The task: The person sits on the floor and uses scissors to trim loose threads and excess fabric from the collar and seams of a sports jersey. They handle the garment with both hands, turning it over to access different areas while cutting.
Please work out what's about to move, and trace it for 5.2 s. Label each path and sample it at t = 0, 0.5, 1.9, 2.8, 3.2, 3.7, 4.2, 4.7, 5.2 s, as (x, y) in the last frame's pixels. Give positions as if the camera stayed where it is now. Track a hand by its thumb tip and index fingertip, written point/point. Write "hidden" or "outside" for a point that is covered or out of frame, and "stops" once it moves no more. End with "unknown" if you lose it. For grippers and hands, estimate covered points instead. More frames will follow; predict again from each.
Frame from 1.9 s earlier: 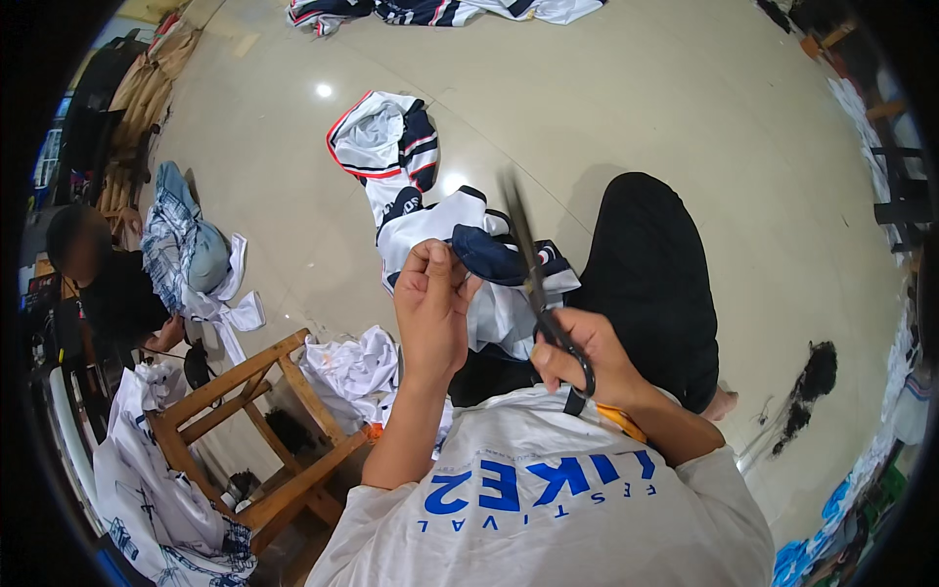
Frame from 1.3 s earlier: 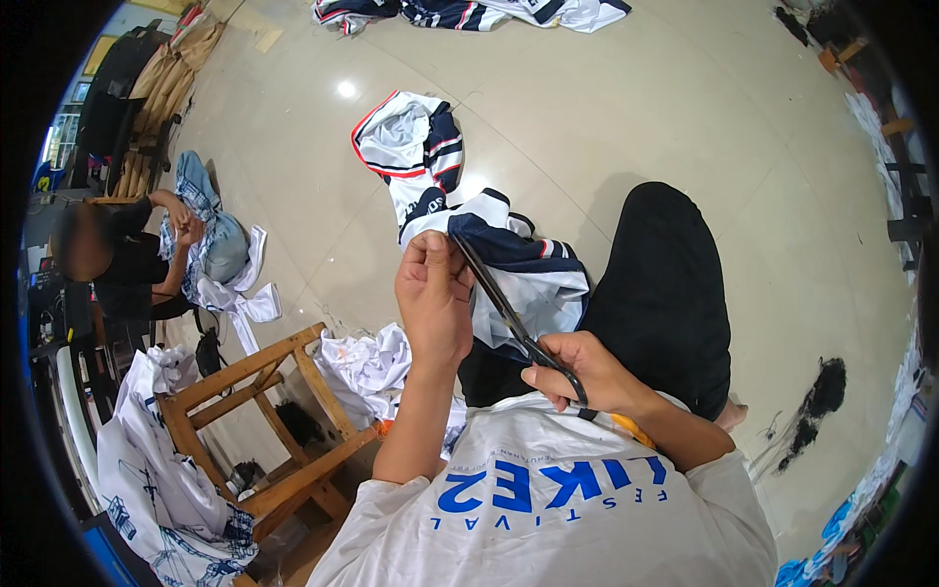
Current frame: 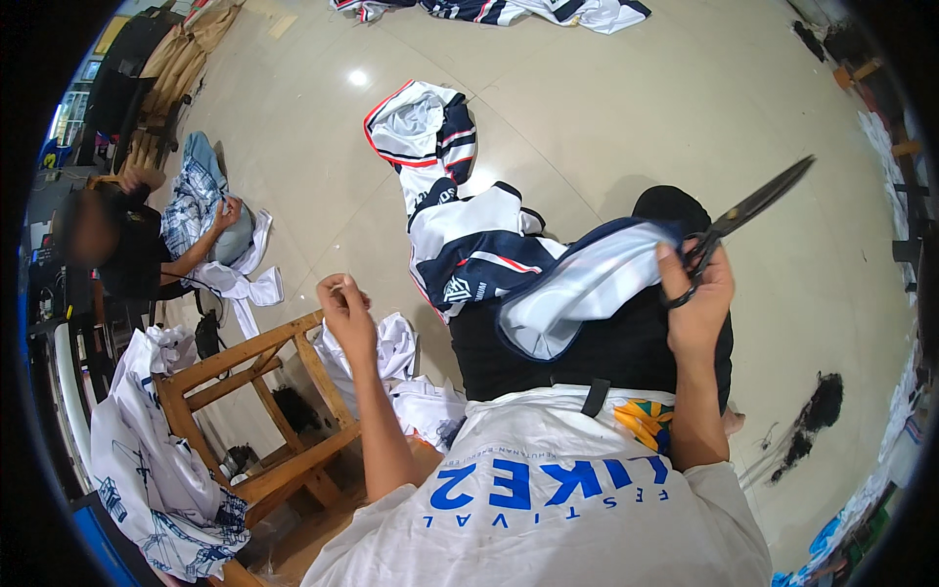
large black scissors: (726, 225) (805, 135) hidden hidden hidden (705, 177) (780, 32) hidden (779, 297)
navy and white collared jersey: (521, 271) (561, 253) (839, 142) (628, 1) (474, 57) (427, 155) (449, 22) (576, 407) (592, 330)
left hand: (348, 277)/(353, 284) (553, 294)/(540, 262) (752, 100)/(707, 32) unknown
right hand: (663, 248)/(681, 252) (731, 179)/(744, 167) unknown

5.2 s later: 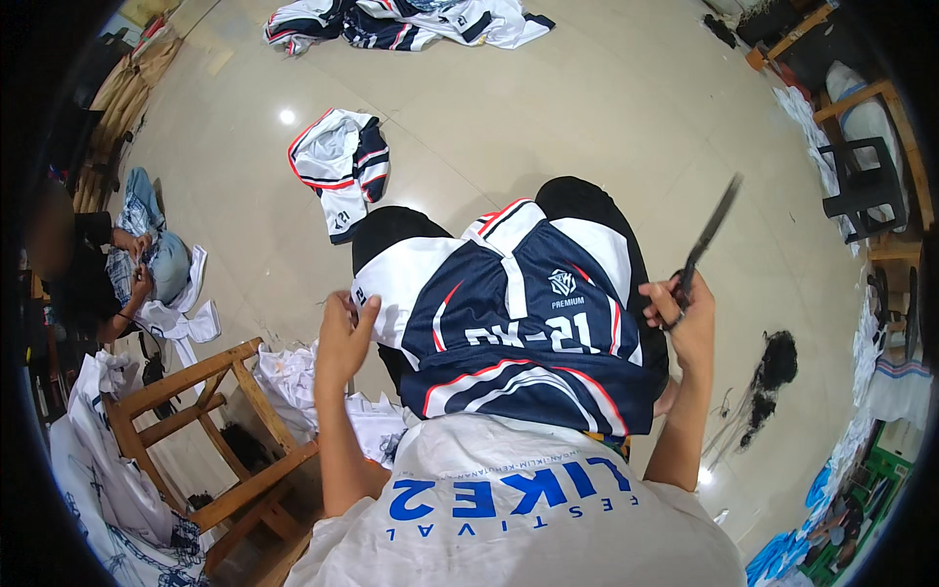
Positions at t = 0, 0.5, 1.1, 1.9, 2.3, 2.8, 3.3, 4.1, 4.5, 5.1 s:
large black scissors: (695, 255) (625, 224) (619, 221) (560, 356) (544, 359) (538, 357) (541, 355) (539, 358) (582, 329) (556, 203)
navy and white collared jersey: (514, 323) (515, 325) (526, 308) (517, 312) (515, 311) (517, 309) (516, 311) (508, 310) (500, 314) (508, 317)
left hand: (374, 300)/(352, 302) (357, 268)/(351, 279) (509, 299)/(499, 283) (488, 286)/(485, 290) (490, 287)/(486, 291) (490, 288)/(486, 292) (490, 289)/(488, 292) (492, 292)/(489, 294) (292, 313)/(298, 323) (504, 293)/(492, 285)
right hand: (651, 284)/(669, 290) (613, 253)/(631, 249) (602, 263)/(622, 259) (590, 377)/(595, 421) (572, 381)/(585, 422) (559, 385)/(580, 420) (567, 377)/(578, 418) (561, 383)/(577, 419) (610, 346)/(602, 388) (524, 247)/(541, 255)

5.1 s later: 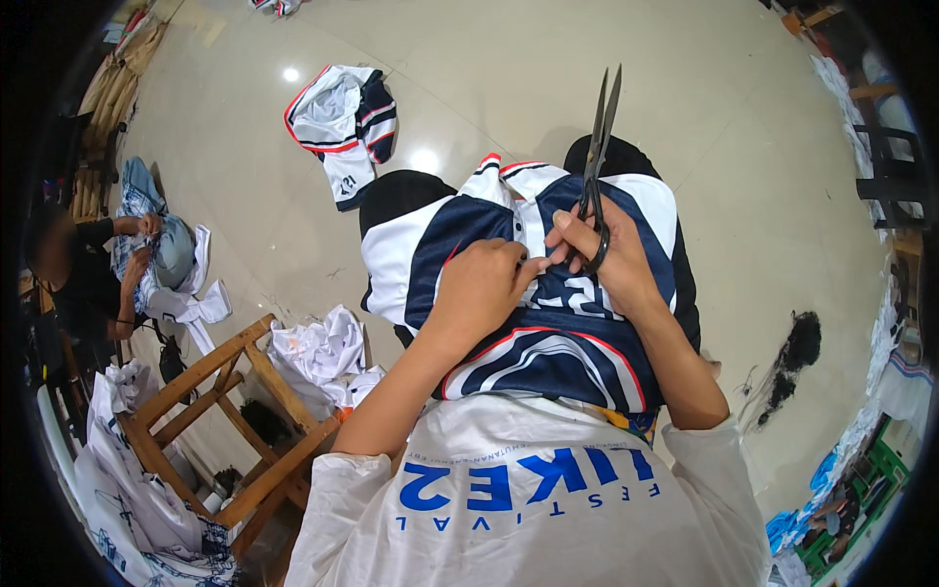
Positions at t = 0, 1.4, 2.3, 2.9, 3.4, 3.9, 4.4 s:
large black scissors: (593, 169) (654, 193) (659, 189) (659, 188) (661, 187) (655, 217) (561, 333)
left hand: (531, 267)/(518, 257) (509, 253)/(509, 251) (502, 260)/(509, 249) (495, 255)/(499, 242) (499, 250)/(498, 243) (492, 243)/(488, 238) (498, 239)/(493, 234)
right hand: (555, 220)/(574, 228) (582, 238)/(604, 227) (597, 216)/(611, 216) (601, 215)/(611, 219) (602, 214)/(610, 219) (644, 256)/(620, 280) (594, 373)/(599, 422)

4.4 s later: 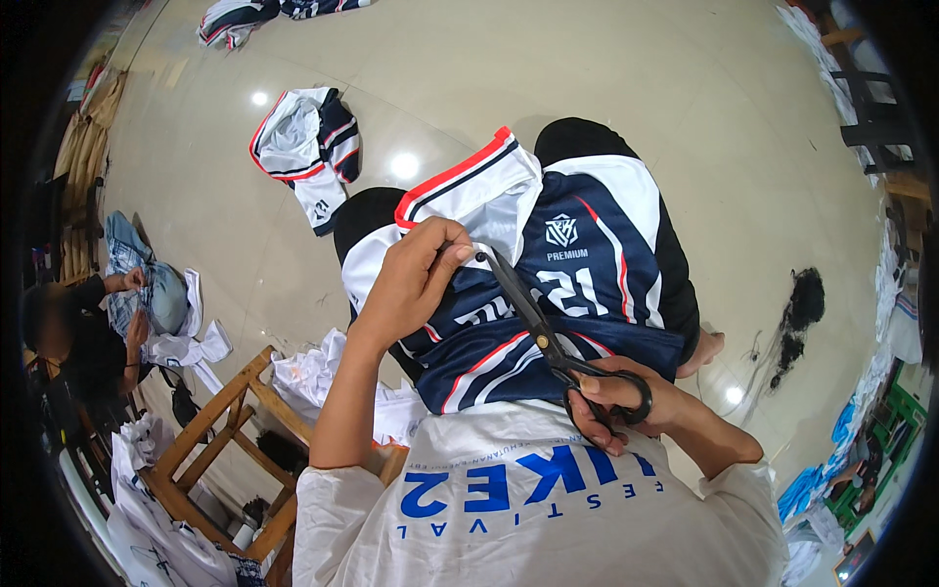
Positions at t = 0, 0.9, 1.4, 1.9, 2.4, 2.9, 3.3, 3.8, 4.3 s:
large black scissors: (544, 339) (536, 343) (533, 340) (518, 324) (512, 315) (505, 307) (539, 287) (463, 149) (470, 158)
left hand: (467, 251)/(461, 246) (466, 254)/(462, 249) (444, 240)/(442, 238) (430, 232)/(430, 232) (420, 217)/(422, 219) (416, 218)/(418, 218) (295, 288)/(289, 282) (404, 256)/(395, 245) (448, 244)/(447, 233)
right hand: (583, 376)/(596, 422) (577, 380)/(586, 413) (572, 372)/(585, 414) (551, 365)/(568, 403) (544, 354)/(560, 389) (531, 352)/(553, 380) (562, 336)/(574, 369) (486, 212)/(504, 199) (458, 224)/(475, 219)

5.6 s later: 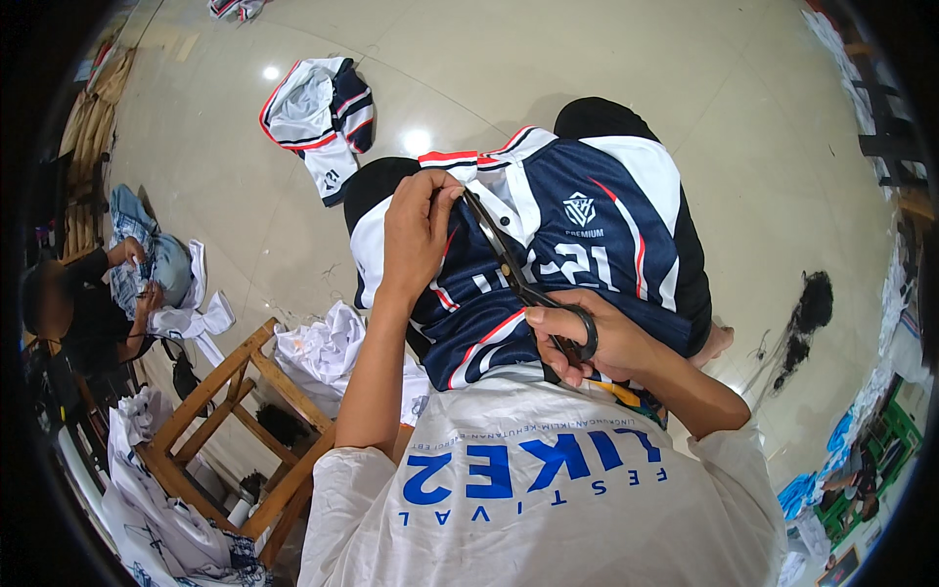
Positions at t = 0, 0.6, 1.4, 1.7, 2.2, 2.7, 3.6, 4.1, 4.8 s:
large black scissors: (512, 273) (634, 177) (573, 229) (557, 244) (551, 247) (552, 242) (610, 145) (609, 188) (571, 235)
left hand: (456, 189)/(452, 186) (287, 278)/(283, 277) (516, 167)/(502, 164) (506, 155)/(493, 157) (506, 150)/(497, 153) (512, 154)/(502, 155) (485, 170)/(474, 150) (515, 169)/(510, 166) (511, 148)/(505, 156)
right hand: (533, 309)/(551, 344) (623, 221)/(618, 247) (591, 256)/(584, 306) (578, 278)/(582, 320) (574, 282)/(585, 330) (576, 275)/(580, 319) (607, 193)/(604, 228) (605, 231)/(601, 259) (592, 275)/(588, 320)

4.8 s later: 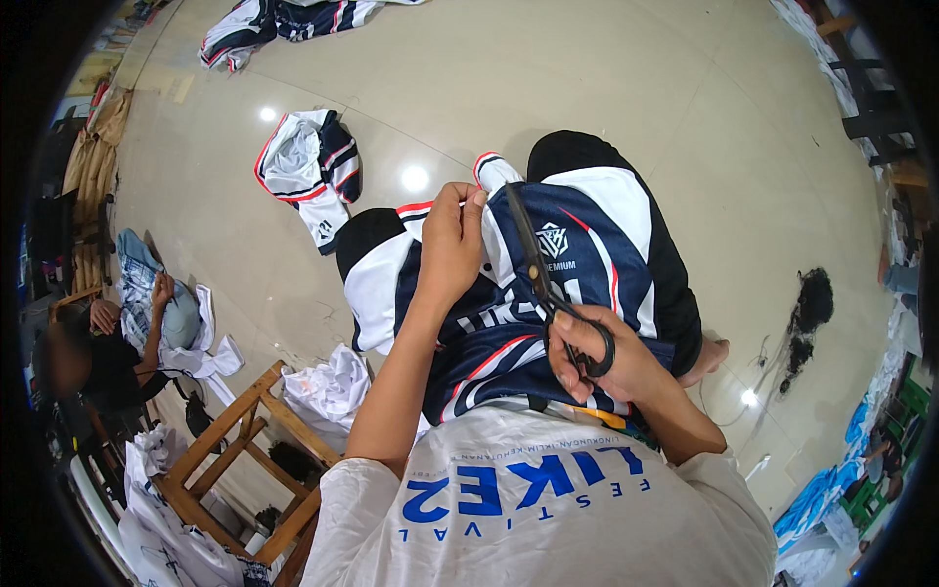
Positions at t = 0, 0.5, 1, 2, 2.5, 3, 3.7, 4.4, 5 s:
large black scissors: (538, 274) (524, 283) (526, 280) (539, 267) (523, 286) (518, 282) (507, 305) (488, 312) (531, 246)
left hand: (480, 194)/(478, 201) (480, 191)/(475, 195) (484, 198)/(476, 200) (481, 196)/(478, 202) (477, 193)/(477, 200) (480, 194)/(477, 197) (398, 234)/(415, 234) (408, 228)/(426, 222) (469, 251)/(472, 248)
right hand: (560, 312)/(562, 353) (551, 313)/(553, 359) (550, 312)/(553, 357) (558, 301)/(557, 340) (545, 325)/(558, 368) (540, 321)/(549, 355) (536, 344)/(551, 384) (516, 356)/(537, 387) (482, 301)/(542, 238)

